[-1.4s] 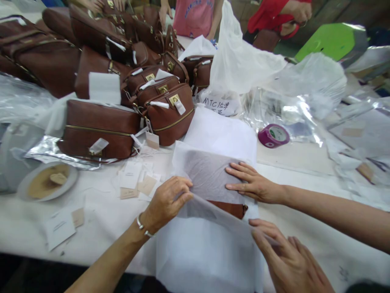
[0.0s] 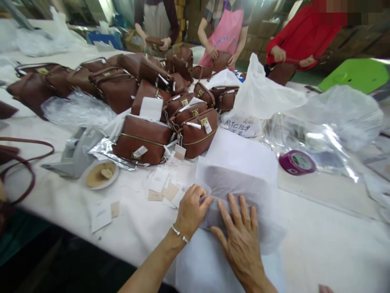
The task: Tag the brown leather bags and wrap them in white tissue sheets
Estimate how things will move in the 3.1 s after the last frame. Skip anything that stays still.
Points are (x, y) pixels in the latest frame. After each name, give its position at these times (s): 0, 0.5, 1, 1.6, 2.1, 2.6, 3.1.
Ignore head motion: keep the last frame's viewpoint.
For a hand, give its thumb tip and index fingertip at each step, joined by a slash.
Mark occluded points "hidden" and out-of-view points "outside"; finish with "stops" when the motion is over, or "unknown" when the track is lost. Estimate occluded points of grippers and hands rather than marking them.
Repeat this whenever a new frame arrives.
left hand: (208, 195)/(204, 200) (217, 192)/(221, 187) (199, 192)/(193, 192) (214, 203)/(211, 199) (211, 201)/(207, 200) stops
right hand: (219, 223)/(216, 202) (215, 223)/(219, 202) (215, 222)/(218, 202) (232, 225)/(235, 203) (271, 225)/(270, 223) (264, 213)/(266, 216) (266, 212)/(265, 209)

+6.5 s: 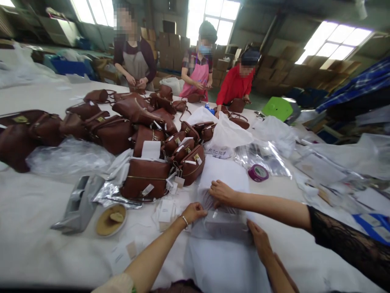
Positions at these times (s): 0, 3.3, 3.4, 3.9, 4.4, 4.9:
brown leather bag: (224, 218) (277, 195) (277, 195) (277, 195) hidden hidden
white tissue sheet: (224, 220) (278, 193) (278, 193) (278, 193) hidden hidden
white tissue sheet: (222, 256) (209, 189) (210, 186) (218, 195) (223, 204) (217, 201)
purple tape roll: (258, 173) (258, 173) (258, 173) (257, 172) (254, 162) (219, 168)
left hand: (209, 214)/(201, 213) (213, 200)/(217, 197) (206, 195)/(208, 192) (211, 203)/(215, 186) (222, 207)/(228, 193) (229, 209)/(225, 187)
right hand: (227, 212)/(228, 205) (220, 172)/(218, 168) (229, 171)/(229, 166) (253, 175)/(256, 171) (251, 169)/(252, 164) (223, 176)/(221, 170)

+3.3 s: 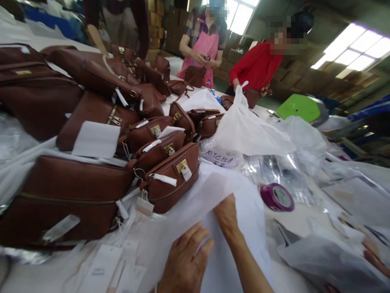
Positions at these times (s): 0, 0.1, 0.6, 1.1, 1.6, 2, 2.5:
white tissue sheet: (198, 213) (201, 210) (212, 226) (222, 240) (210, 237) (216, 257) (214, 239)
purple tape roll: (277, 197) (277, 197) (275, 195) (280, 183) (224, 192) (252, 219) (217, 177)
left hand: (202, 252)/(212, 244) (191, 237)/(196, 229) (199, 248)/(209, 219) (217, 256)/(230, 232) (230, 268)/(227, 222) (209, 198)/(199, 183) (208, 206)/(192, 184)
right hand: (220, 192)/(218, 183) (235, 191)/(236, 183) (269, 199)/(274, 193) (274, 194)/(276, 185) (229, 211)/(226, 199) (249, 245)/(250, 233) (214, 190)/(211, 181)

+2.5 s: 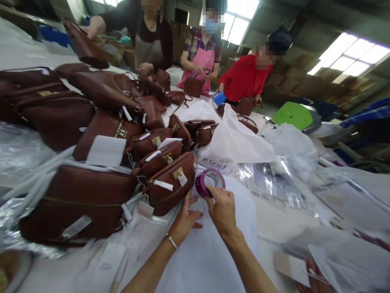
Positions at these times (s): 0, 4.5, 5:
white tissue sheet: (207, 240) (214, 279) (214, 279)
purple tape roll: (210, 183) (206, 175) (206, 175)
left hand: (202, 210)/(189, 190) outside outside
right hand: (208, 195)/(206, 187) outside unknown

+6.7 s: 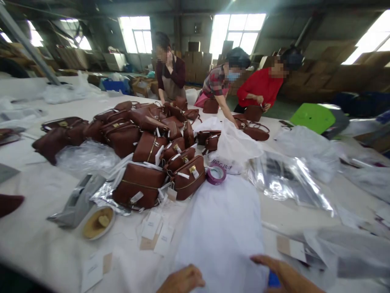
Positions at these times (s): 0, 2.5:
white tissue sheet: (225, 232) (186, 224)
blue tape dispenser: (274, 280) (238, 218)
left hand: outside/(203, 285) (171, 216)/(173, 213)
right hand: (263, 276)/(255, 254) (237, 194)/(255, 192)

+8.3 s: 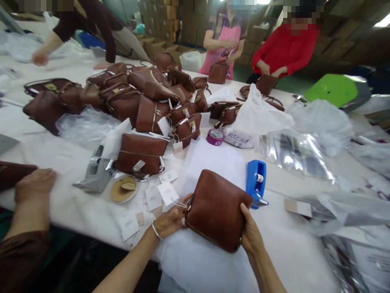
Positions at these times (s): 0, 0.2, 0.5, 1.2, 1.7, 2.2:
brown leather bag: (218, 210) (226, 204) (212, 178) (217, 190) (215, 190) (213, 187)
left hand: (180, 211)/(191, 196) (180, 213)/(191, 196) (181, 213)/(191, 197) (185, 206)/(189, 195) (189, 207)/(192, 197) (196, 198)/(194, 193)
right hand: (240, 204)/(234, 201) (246, 199)/(239, 197) (230, 170)/(228, 169) (232, 182)/(231, 182) (233, 182)/(232, 184) (231, 185)/(233, 185)

